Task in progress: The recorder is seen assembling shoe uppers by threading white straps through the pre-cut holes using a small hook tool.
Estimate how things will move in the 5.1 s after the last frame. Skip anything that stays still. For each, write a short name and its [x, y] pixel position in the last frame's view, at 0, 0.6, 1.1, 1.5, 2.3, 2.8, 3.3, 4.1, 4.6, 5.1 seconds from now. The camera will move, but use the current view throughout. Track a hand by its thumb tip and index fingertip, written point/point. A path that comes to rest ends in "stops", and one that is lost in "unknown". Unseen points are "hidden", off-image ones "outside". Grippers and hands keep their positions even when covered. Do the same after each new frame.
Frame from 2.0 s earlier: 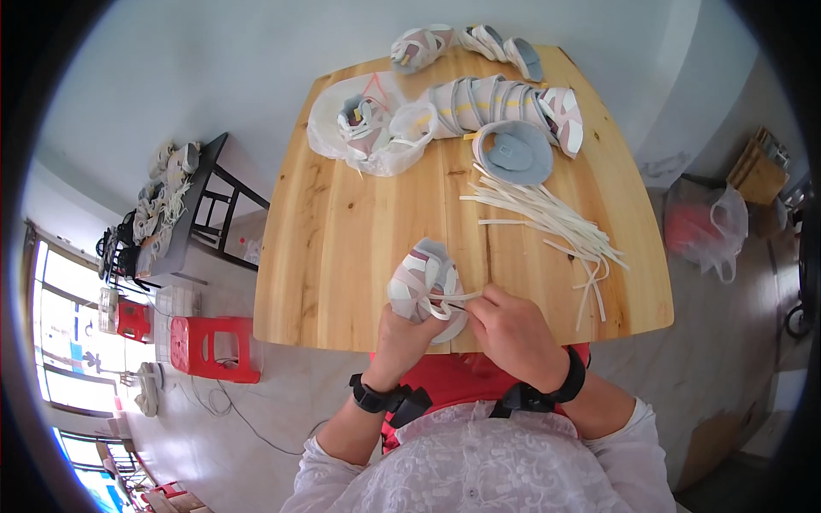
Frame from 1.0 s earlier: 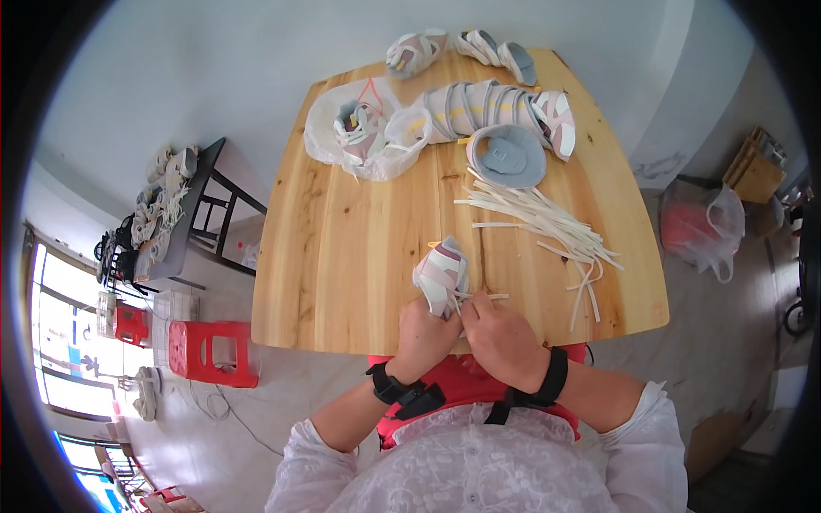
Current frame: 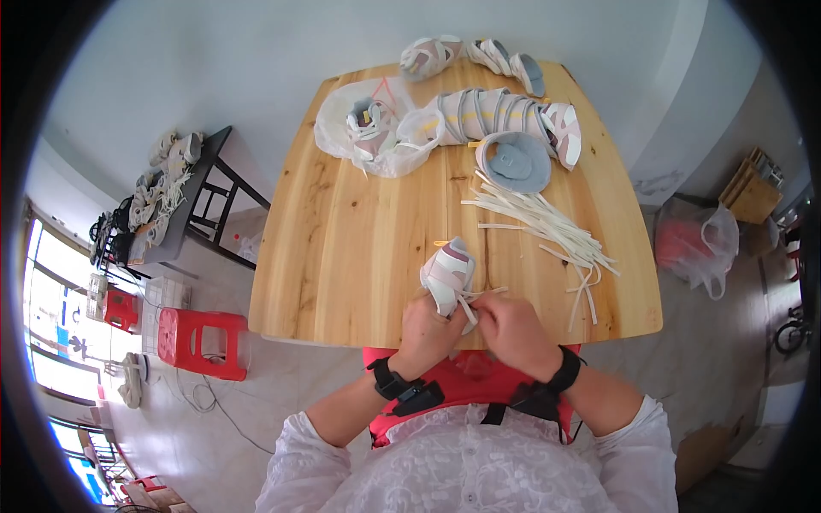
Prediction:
white and pink shoe upper: [448, 278] [449, 278] [432, 278] [441, 281] [422, 268] [420, 267] [415, 272] [433, 303] [446, 309] [455, 311]
white strap: [466, 303] [467, 302] [453, 297] [457, 305] [443, 286] [440, 283] [433, 285] [459, 329] [453, 334] [463, 339]
left hand: [463, 307]/[459, 298] [462, 307]/[459, 293] [453, 305]/[451, 292] [454, 304]/[452, 291] [441, 291]/[433, 277] [442, 290]/[438, 276] [442, 294]/[433, 276] [459, 342]/[454, 311] [449, 324]/[440, 299] [463, 338]/[455, 308]
right hand: [478, 320]/[472, 313] [477, 309]/[470, 311] [471, 312]/[475, 307] [469, 307]/[471, 307] [610, 331]/[604, 342] [689, 414]/[684, 421] [687, 464]/[683, 474] [480, 308]/[466, 297] [480, 320]/[475, 310] [476, 328]/[471, 314]

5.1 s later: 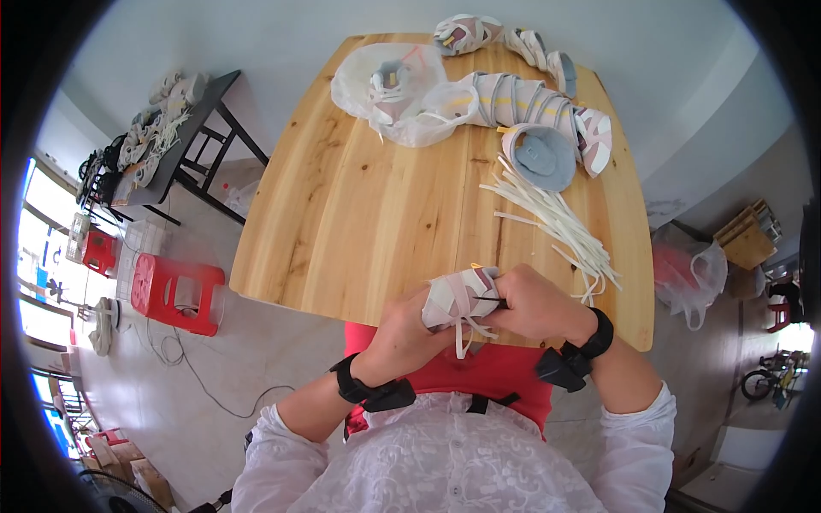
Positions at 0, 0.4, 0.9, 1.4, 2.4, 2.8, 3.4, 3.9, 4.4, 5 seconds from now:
white and pink shoe upper: [459, 299] [462, 298] [464, 307] [469, 308] [476, 302] [480, 260] [492, 272] [480, 266] [474, 264] [472, 271]
small hook tool: [494, 300] [493, 310] [494, 305] [498, 299] [503, 295] [520, 249] [529, 251] [533, 251] [518, 264] [507, 266]
white strap: [463, 330] [466, 327] [470, 327] [477, 325] [484, 320] [492, 284] [506, 292] [497, 287] [485, 281] [484, 288]
left hand: [464, 329]/[460, 296] [463, 331]/[459, 298] [464, 338]/[472, 305] [470, 336]/[477, 302] [477, 333]/[488, 296] [489, 299]/[481, 253] [496, 305]/[486, 257] [491, 304]/[486, 253] [483, 295]/[481, 254] [479, 307]/[480, 272]
right hand: [479, 320]/[475, 305] [479, 322]/[478, 308] [484, 316]/[479, 300] [485, 321]/[479, 311] [486, 320]/[477, 300] [490, 283]/[487, 262] [502, 260]/[503, 244] [498, 279]/[490, 259] [489, 286]/[483, 274] [488, 276]/[483, 267]

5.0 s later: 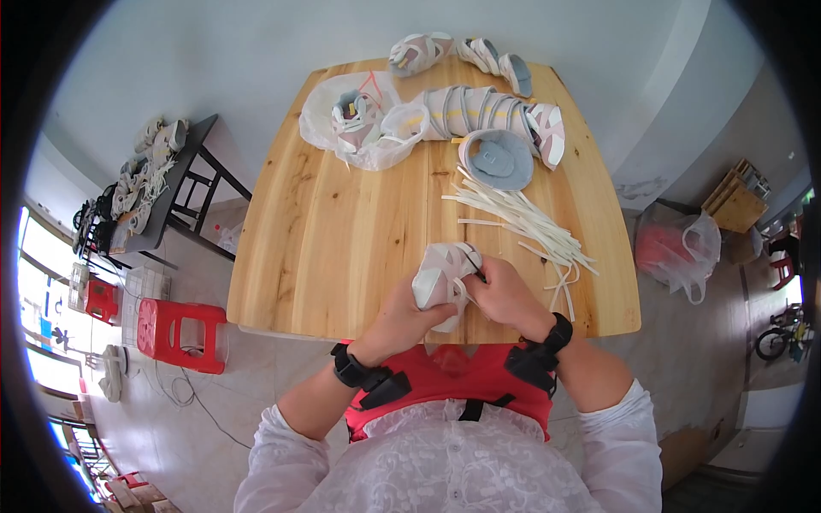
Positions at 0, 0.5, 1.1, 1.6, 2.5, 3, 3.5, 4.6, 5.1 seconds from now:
white and pink shoe upper: [444, 278] [427, 272] [421, 272] [420, 282] [420, 277] [421, 278] [420, 295] [433, 287] [432, 291]
small hook tool: [477, 269] [472, 294] [479, 286] [475, 279] [465, 294] [466, 283] [466, 302] [452, 312] [471, 307]
white strap: [458, 292] [439, 283] [434, 278] [438, 276] [431, 283] [430, 286] [430, 301] [441, 306] [458, 297]
left hand: [453, 311]/[451, 278] [438, 298]/[435, 263] [424, 297]/[422, 262] [428, 313]/[430, 261] [428, 306]/[420, 259] [430, 305]/[421, 259] [414, 296]/[421, 274] [447, 326]/[444, 291] [448, 327]/[446, 288]
right hand: [459, 280]/[455, 273] [455, 297]/[462, 283] [460, 291]/[466, 285] [465, 280]/[468, 267] [446, 290]/[450, 287] [445, 290]/[450, 283] [443, 304]/[446, 299] [453, 311]/[447, 300] [463, 292]/[466, 291]

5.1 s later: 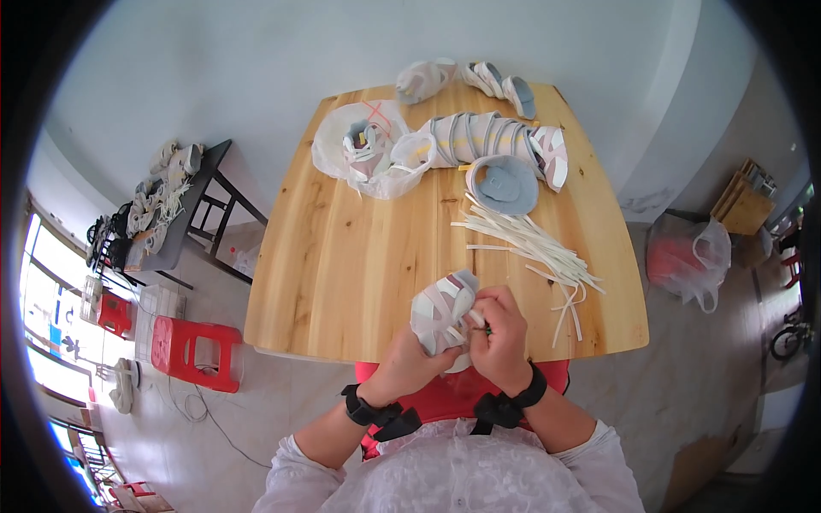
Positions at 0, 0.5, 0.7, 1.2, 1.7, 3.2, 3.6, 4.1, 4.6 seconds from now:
small hook tool: [480, 330] [484, 325] [486, 319] [484, 317] [468, 321] [469, 327] [486, 316] [500, 305] [492, 305]
white strap: [467, 321] [452, 321] [451, 320] [448, 316] [450, 320] [451, 318] [456, 314] stops
left hand: [458, 350]/[456, 312] [442, 317]/[444, 299] [437, 310]/[443, 297] [433, 307]/[440, 295] [438, 310]/[444, 298] stops
right hand: [472, 316]/[475, 315] [461, 324]/[465, 319] [460, 319]/[461, 317] [471, 310]/[473, 300] [469, 321]/[470, 315] [459, 327]/[463, 322] [468, 313]/[472, 305] [479, 303]/[481, 295] [469, 308]/[473, 301]

